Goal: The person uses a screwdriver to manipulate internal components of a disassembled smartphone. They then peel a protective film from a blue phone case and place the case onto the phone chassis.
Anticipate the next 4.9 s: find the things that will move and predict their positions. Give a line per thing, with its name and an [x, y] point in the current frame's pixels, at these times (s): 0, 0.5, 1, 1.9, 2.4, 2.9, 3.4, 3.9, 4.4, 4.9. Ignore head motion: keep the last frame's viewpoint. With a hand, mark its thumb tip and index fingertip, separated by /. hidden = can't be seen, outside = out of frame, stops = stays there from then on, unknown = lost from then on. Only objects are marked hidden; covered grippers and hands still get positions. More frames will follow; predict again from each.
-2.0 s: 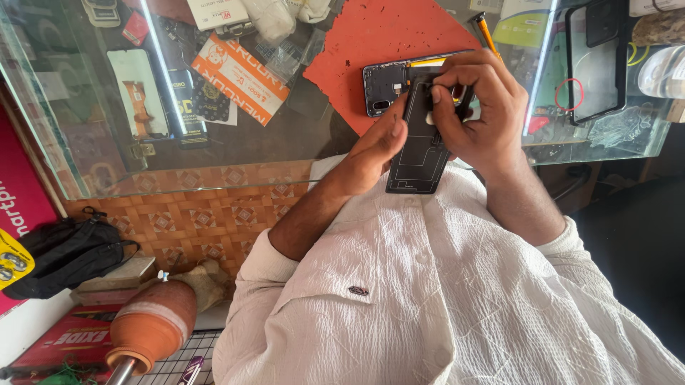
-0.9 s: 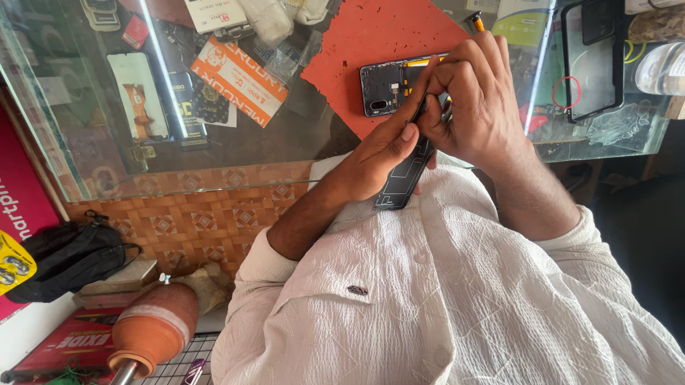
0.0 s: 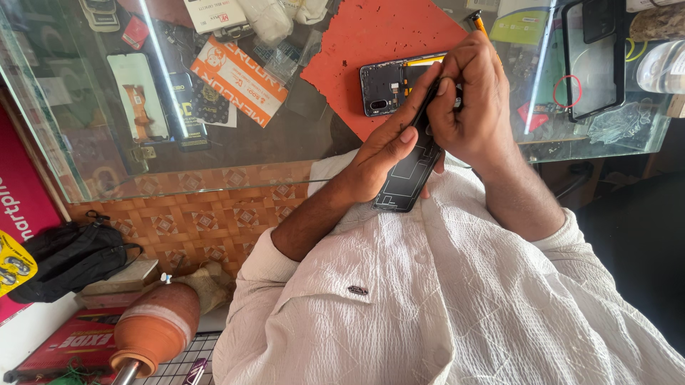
blue phone back cover with black inner side: [416, 151] [417, 148] [414, 146] [417, 151] [422, 150] [421, 148] [421, 134] [416, 125] [412, 124] [407, 119]
left hand: [414, 129]/[430, 75] [413, 127]/[432, 70] [417, 128]/[424, 63] [425, 138]/[439, 77] [419, 137]/[439, 72] [398, 126]/[435, 72] [414, 129]/[409, 62] [412, 123]/[403, 72] [409, 123]/[399, 77] [403, 117]/[389, 58]
right hand: [454, 80]/[454, 73] [465, 68]/[458, 70] [425, 85]/[437, 78] [458, 82]/[468, 74] [464, 84]/[469, 76] [462, 83]/[466, 72] [469, 67]/[471, 62] [456, 62]/[461, 57] [456, 65]/[460, 54] [457, 67]/[458, 60]

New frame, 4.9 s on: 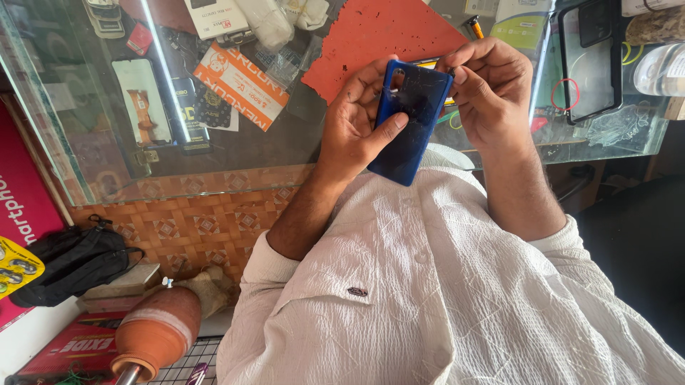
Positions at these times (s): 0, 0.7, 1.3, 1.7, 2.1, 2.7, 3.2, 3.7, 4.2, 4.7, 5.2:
blue phone back cover with black inner side: [408, 121] [397, 107] [398, 116] [396, 117] [399, 117] [398, 118] [395, 118] [396, 121] [397, 119] [395, 123] [399, 128]
left hand: [404, 119]/[390, 61] [415, 110]/[408, 84] [392, 100]/[392, 78] [391, 101]/[390, 78] [395, 102]/[396, 81] [395, 99]/[396, 83] [388, 99]/[389, 82] [374, 95]/[368, 65] [393, 91]/[376, 75] [387, 90]/[379, 80] [395, 96]/[385, 88]
right hand: [457, 69]/[459, 63] [431, 87]/[434, 81] [404, 102]/[407, 85] [398, 99]/[406, 90] [406, 95]/[419, 90] [408, 91]/[422, 89] [405, 93]/[415, 88] [426, 84]/[430, 72] [409, 91]/[414, 86] [407, 97]/[411, 90] [406, 97]/[408, 94]

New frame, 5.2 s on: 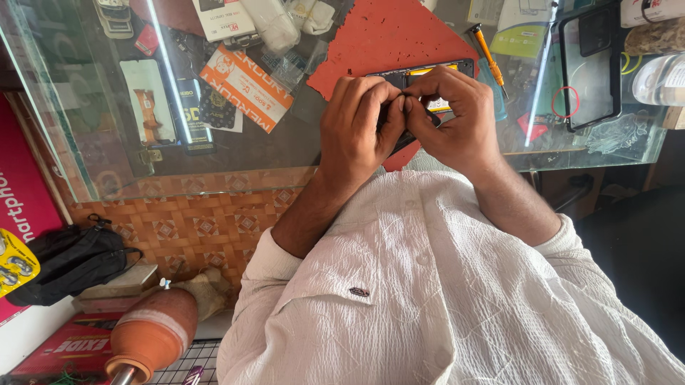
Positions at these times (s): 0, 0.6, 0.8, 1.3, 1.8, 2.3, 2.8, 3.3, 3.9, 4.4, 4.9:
blue phone back cover with black inner side: [405, 128] [404, 130] [404, 130] [402, 104] [408, 101] [406, 119] [417, 128] [402, 113] [417, 98] [409, 87] [433, 68]
left hand: [401, 97]/[391, 89] [398, 91]/[387, 90] [395, 88]/[385, 88] [298, 63]/[301, 76] [318, 68]/[307, 92] [321, 77]/[363, 83] [405, 125]/[409, 112] [396, 111]/[391, 107] [389, 103]/[395, 104] [384, 99]/[390, 97] [380, 100]/[386, 75]
right hand: [412, 99]/[414, 95] [412, 99]/[421, 99] [413, 100]/[420, 100] [450, 72]/[450, 67] [471, 60]/[466, 59] [466, 85]/[464, 81] [458, 77]/[441, 61] [427, 106]/[424, 92] [436, 83]/[435, 68] [403, 126]/[424, 55] [452, 87]/[429, 71]

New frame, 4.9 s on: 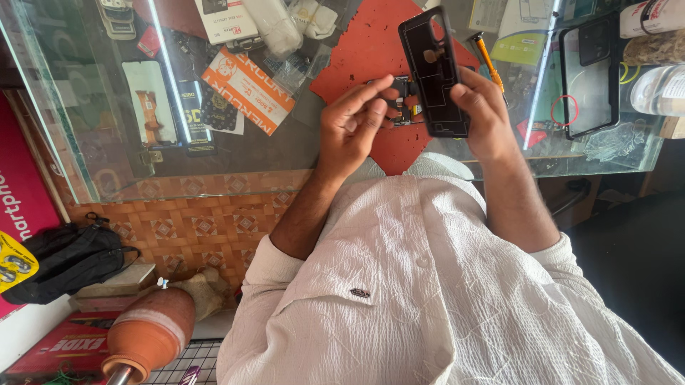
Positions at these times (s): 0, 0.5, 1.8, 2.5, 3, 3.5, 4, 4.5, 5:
blue phone back cover with black inner side: [435, 74] [409, 100] [422, 107] [431, 111] [431, 112] [434, 114] [432, 111] [431, 106] [403, 51]
left hand: [383, 105]/[389, 79] [378, 90]/[370, 66] [393, 102]/[399, 87] [397, 99]/[402, 102] [400, 102]/[401, 105] [394, 104]/[395, 109] [394, 101]/[399, 101] [390, 100]/[392, 96] [349, 74]/[345, 63]
right hand: [453, 92]/[430, 76] [431, 103]/[419, 87] [401, 96]/[420, 87] [399, 104]/[418, 94] [389, 110]/[418, 96] [423, 88]/[438, 77] [406, 106]/[415, 99] [414, 98]/[425, 85] [406, 84]/[421, 36]

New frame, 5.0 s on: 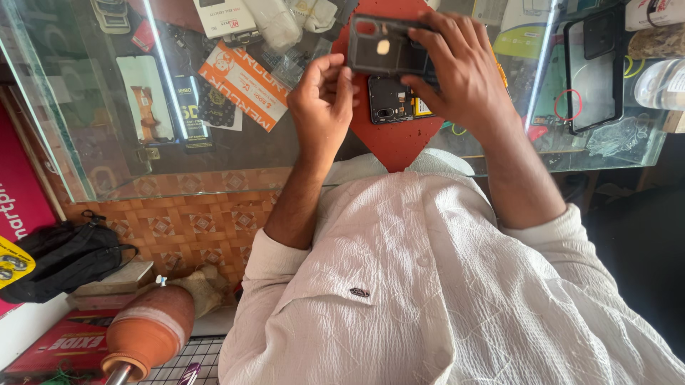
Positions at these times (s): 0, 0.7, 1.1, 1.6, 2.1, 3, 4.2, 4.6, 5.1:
blue phone back cover with black inner side: [402, 49] [404, 36] [409, 33] [407, 35] [402, 39] [408, 41] stops
left hand: [347, 72]/[343, 61] [349, 98]/[351, 67] [352, 97]/[351, 74] [348, 95]/[345, 65] [336, 68]/[340, 56] [336, 47]/[336, 49] [356, 34]/[344, 36] [344, 48]/[348, 49] [341, 36]/[341, 39]
right hand: [406, 83]/[421, 34] [350, 60]/[359, 48] [351, 59]/[365, 42] [353, 57]/[369, 43] [377, 78]/[378, 66] [393, 94]/[379, 70] [389, 88]/[369, 60] stops

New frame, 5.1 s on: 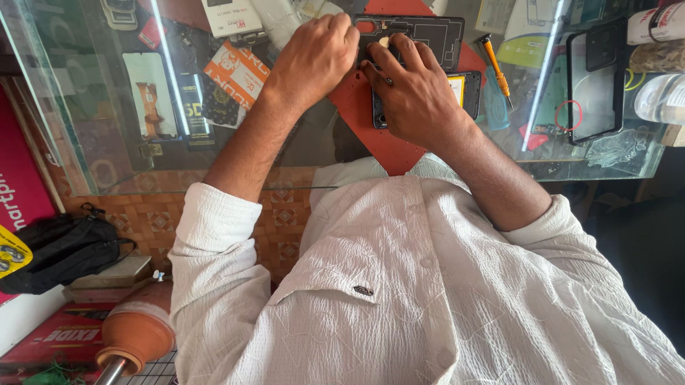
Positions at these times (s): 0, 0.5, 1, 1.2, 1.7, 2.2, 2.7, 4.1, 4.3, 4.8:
left hand: [339, 36]/[339, 39] [347, 12]/[341, 3] [343, 50]/[339, 55] [345, 48]/[337, 56] [349, 47]/[345, 51] [346, 48]/[343, 52] [344, 49]/[341, 53] [322, 19]/[324, 16] [342, 21]/[326, 34] [433, 48]/[443, 21]
right hand: [387, 93]/[365, 62] [388, 96]/[366, 63] [390, 95]/[366, 63] [389, 93]/[365, 61] [389, 96]/[365, 61] [389, 94]/[365, 62] [389, 94]/[366, 60] [388, 98]/[366, 63] [399, 87]/[385, 70] [466, 44]/[464, 33]

